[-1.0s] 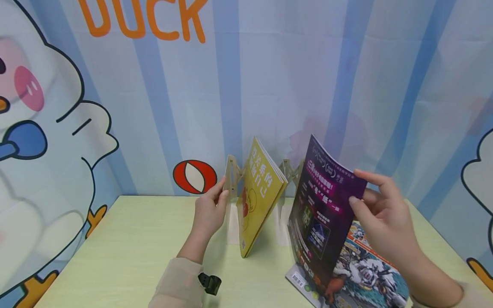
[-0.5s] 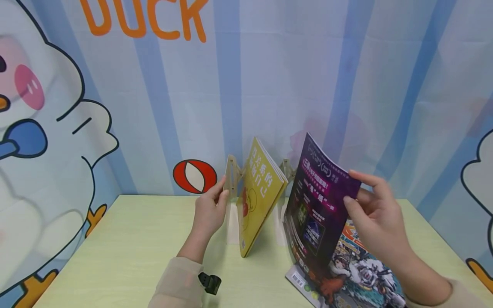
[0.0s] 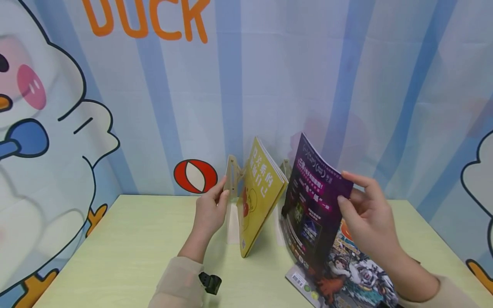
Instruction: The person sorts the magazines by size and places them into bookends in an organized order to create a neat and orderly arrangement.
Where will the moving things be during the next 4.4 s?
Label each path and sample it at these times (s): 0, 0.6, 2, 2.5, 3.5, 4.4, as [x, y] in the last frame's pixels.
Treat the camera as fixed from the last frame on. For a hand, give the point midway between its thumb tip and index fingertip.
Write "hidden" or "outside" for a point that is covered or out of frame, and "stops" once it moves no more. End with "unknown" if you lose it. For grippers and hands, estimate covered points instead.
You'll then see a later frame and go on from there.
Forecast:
magazine with illustrated front and purple back cover: [312, 211] [308, 210] [299, 204] [296, 201] [290, 202] [288, 201]
right hand: [334, 183] [328, 184] [312, 181] [305, 178] [292, 180] [288, 190]

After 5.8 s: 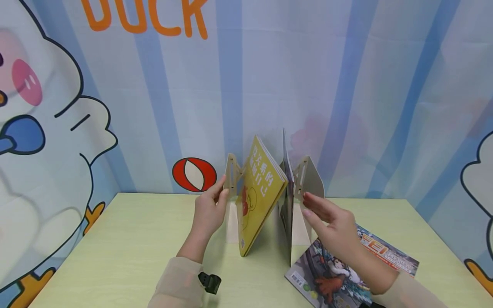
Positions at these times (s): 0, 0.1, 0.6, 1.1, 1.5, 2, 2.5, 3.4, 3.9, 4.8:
right hand: [300, 199] [301, 200] [304, 204] [308, 205] [312, 207] [317, 208] [324, 201] [325, 207] [325, 209] [326, 213]

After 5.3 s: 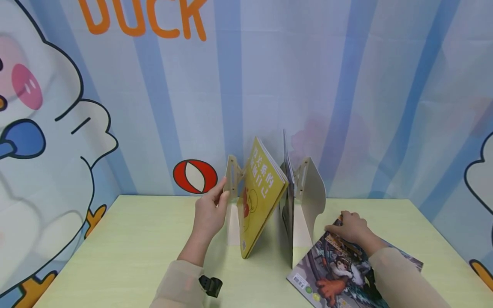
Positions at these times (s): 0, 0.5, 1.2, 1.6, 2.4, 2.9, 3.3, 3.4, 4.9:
magazine with illustrated front and purple back cover: [354, 269] [353, 271] [358, 277] [358, 278] [364, 281] [365, 280] [365, 278] [365, 278] [359, 271]
right hand: [327, 215] [325, 214] [322, 218] [324, 226] [329, 224] [335, 220] [338, 219] [337, 217] [352, 201]

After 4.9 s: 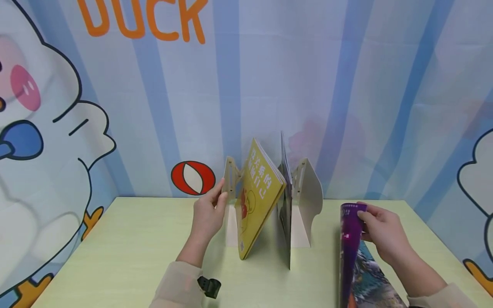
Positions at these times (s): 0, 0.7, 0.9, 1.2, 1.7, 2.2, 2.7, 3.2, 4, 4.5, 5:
magazine with illustrated front and purple back cover: [356, 270] [355, 267] [355, 266] [357, 262] [362, 257] [365, 253] [369, 249] [369, 245] [363, 244] stops
right hand: [348, 202] [351, 197] [353, 196] [358, 193] [366, 190] [372, 187] [379, 185] [382, 184] [391, 184] [391, 190] [393, 192]

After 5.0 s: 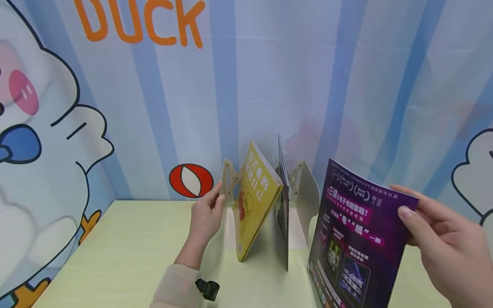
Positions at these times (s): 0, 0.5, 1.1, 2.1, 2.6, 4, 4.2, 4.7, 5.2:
magazine with illustrated front and purple back cover: [357, 246] [352, 245] [343, 241] [335, 232] [327, 225] [309, 208] [306, 207] [301, 204] hidden
right hand: [387, 192] [385, 194] [371, 194] [360, 187] [353, 182] [325, 179] [321, 179] [315, 179] unknown

